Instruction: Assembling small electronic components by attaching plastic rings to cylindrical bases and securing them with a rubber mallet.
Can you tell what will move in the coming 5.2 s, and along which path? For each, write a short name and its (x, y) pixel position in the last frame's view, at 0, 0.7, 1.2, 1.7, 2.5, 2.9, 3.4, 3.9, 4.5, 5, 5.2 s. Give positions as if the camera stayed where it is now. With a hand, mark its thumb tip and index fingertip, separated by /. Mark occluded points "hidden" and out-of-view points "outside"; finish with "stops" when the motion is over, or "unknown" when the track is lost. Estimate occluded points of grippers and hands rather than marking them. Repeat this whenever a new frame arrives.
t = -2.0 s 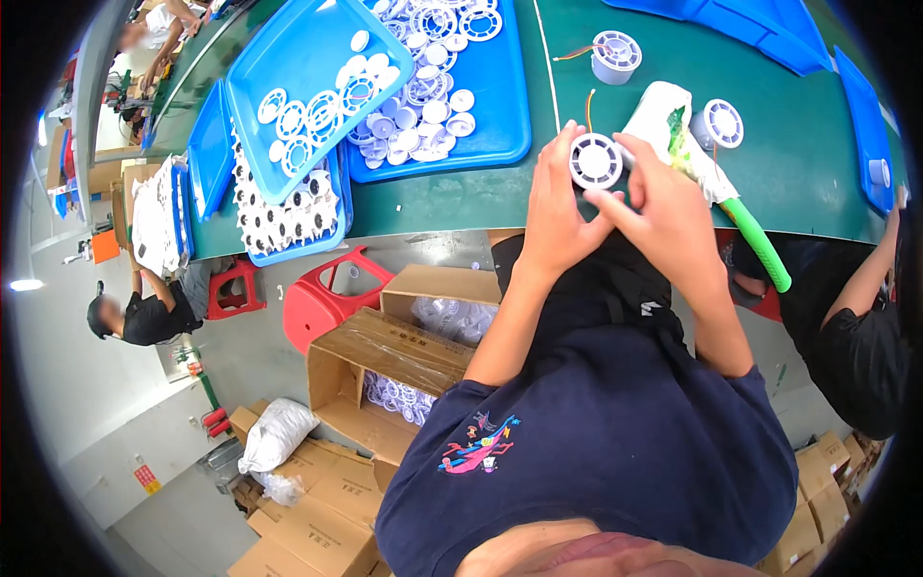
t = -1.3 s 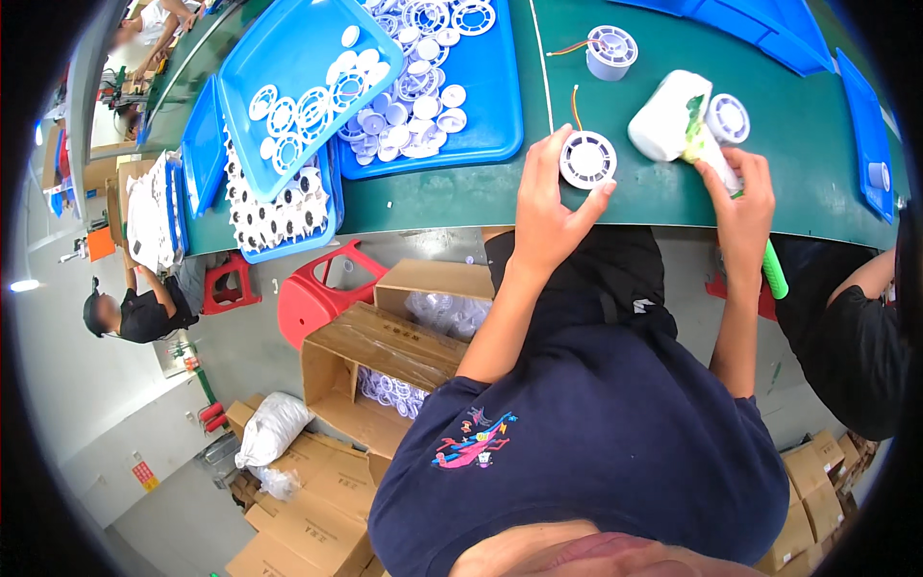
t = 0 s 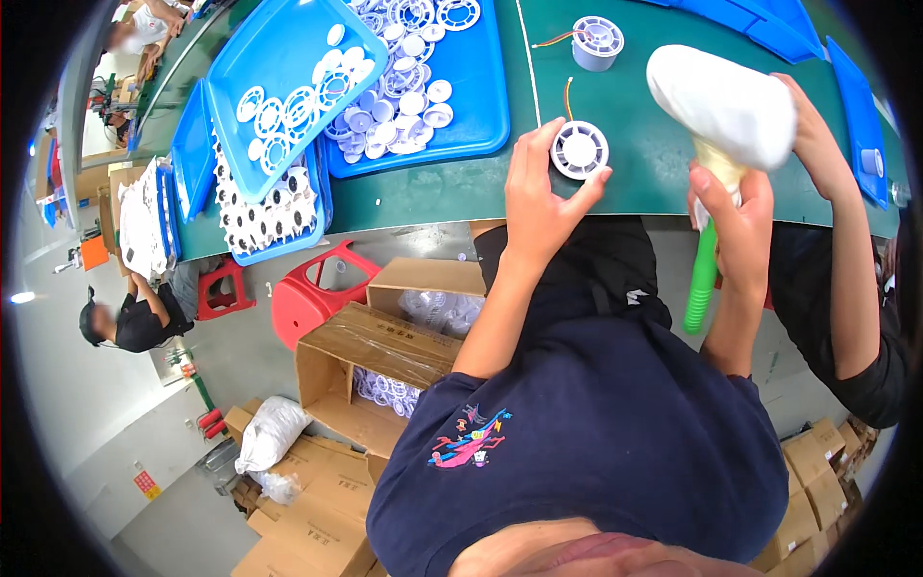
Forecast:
cloth-wrapped mallet with green handle: (718, 159) (704, 151) (724, 133) stops
white spoked plastic ring: (580, 149) (610, 118) (610, 118) (618, 120) (591, 159) (585, 150) (588, 152) stops
small white round cap: (580, 149) (610, 118) (610, 118) (618, 120) (591, 160) (585, 150) stops
right hand: (691, 170)/(697, 135) (666, 153)/(675, 129) (653, 137)/(660, 102) (637, 99)/(638, 127) (589, 191)/(600, 135) (582, 181)/(597, 126) (588, 181)/(600, 128) (592, 183)/(599, 128) (589, 178)/(594, 127) (589, 179)/(595, 144) (593, 179)/(600, 143)

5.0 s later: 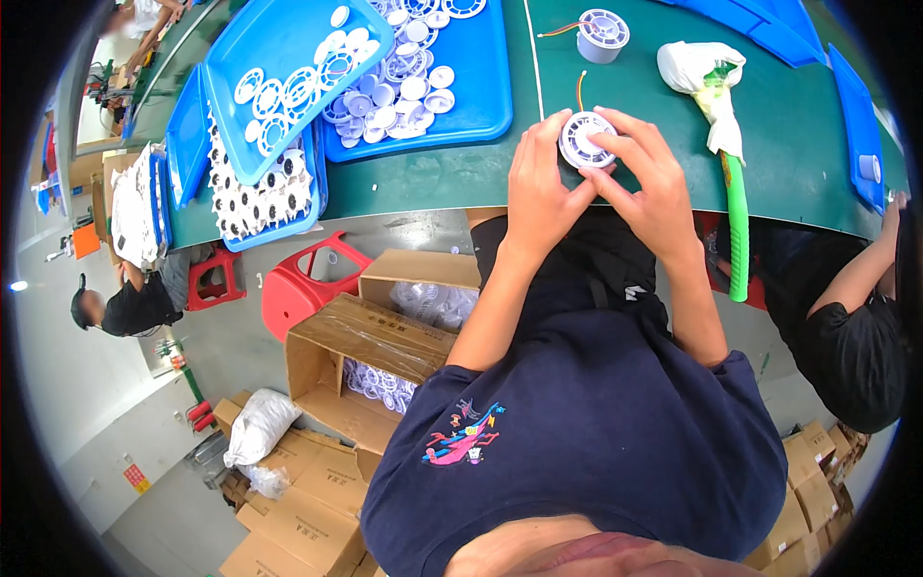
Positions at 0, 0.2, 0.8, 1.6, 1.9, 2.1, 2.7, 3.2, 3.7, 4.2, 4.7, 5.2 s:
cloth-wrapped mallet with green handle: (723, 128) (723, 128) (723, 128) (723, 128) (723, 128) (723, 128) (723, 128) (723, 128) (723, 128) (723, 128) (723, 128) (721, 109)
white spoked plastic ring: (588, 140) (594, 138) (589, 140) (634, 116) (634, 119) (633, 119) (629, 121) (629, 121) (592, 131) (585, 138) stops
left hand: (603, 168)/(565, 112) (599, 169)/(566, 112) (600, 173)/(566, 114) (605, 166)/(588, 125) (578, 153)/(563, 121) (580, 157)/(566, 122) (587, 164)/(576, 125) (595, 169)/(566, 113) (596, 173)/(559, 105) (599, 170)/(561, 105) (618, 167)/(568, 108) (611, 160)/(573, 111)
right hand: (589, 170)/(595, 135) (592, 170)/(601, 134) (591, 174)/(594, 140) (635, 134)/(641, 110) (629, 138)/(638, 113) (627, 139)/(636, 115) (626, 141)/(630, 116) (622, 142)/(633, 113) (596, 164)/(613, 100) (589, 167)/(595, 111) (588, 169)/(596, 115) (708, 108)/(748, 88)

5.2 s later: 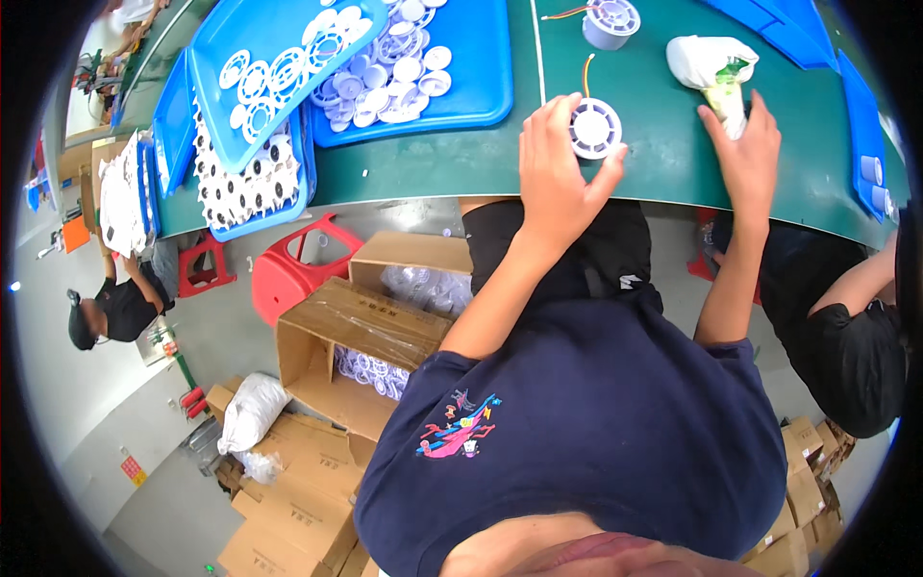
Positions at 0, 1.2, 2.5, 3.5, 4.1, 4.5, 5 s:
cloth-wrapped mallet with green handle: (725, 101) (701, 159) (733, 158) (719, 131) (705, 211) (658, 146) (705, 138)
white cylindrical base with wire: (591, 131) (595, 127) (591, 123) (602, 127) (652, 95) (751, 95) (751, 95)
white spoked plastic ring: (593, 128) (590, 126) (587, 122) (599, 127) (657, 94) (737, 98) (737, 98)
small white round cap: (593, 128) (597, 122) (592, 119) (604, 124) (658, 93) (701, 80) hidden
left hand: (612, 149)/(574, 97) (629, 156)/(571, 84) (614, 150)/(562, 78) (616, 163)/(571, 80) (665, 126)/(635, 74) (564, 107)/(559, 91) (600, 135)/(588, 110)
right hand: (713, 100)/(755, 82) (672, 171)/(678, 158) (673, 144)/(675, 144) (669, 137)/(668, 145) (677, 220)/(688, 198) (656, 167)/(671, 128) (617, 37)/outside

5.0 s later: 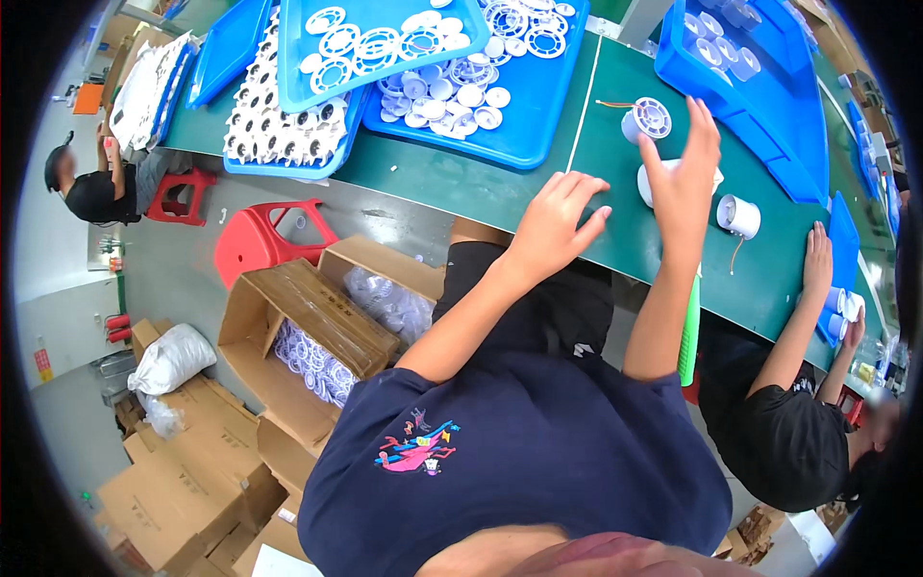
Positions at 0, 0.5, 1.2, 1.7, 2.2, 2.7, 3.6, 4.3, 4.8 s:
white cylindrical base with wire: (646, 121) (603, 174) (584, 187) (587, 195) (597, 213) (594, 213) (598, 213) (594, 199) (590, 193)
small white round cap: hidden hidden (487, 118) (490, 111) (615, 190) (606, 206) (608, 203) (597, 195) (592, 191)
left hand: (604, 211)/(602, 188) (599, 213)/(592, 153) (600, 215)/(571, 159) (596, 223)/(579, 169) (603, 233)/(599, 183) (603, 234)/(596, 182) (605, 235)/(598, 183) (599, 224)/(589, 162) (596, 218)/(581, 163)
right hand: (649, 137)/(685, 109) (588, 187)/(607, 148) (484, 117)/(499, 105) (496, 122)/(500, 111) (626, 203)/(632, 187) (604, 226)/(611, 209) (611, 220)/(616, 207) (546, 57)/(549, 40) (540, 42)/(553, 43)

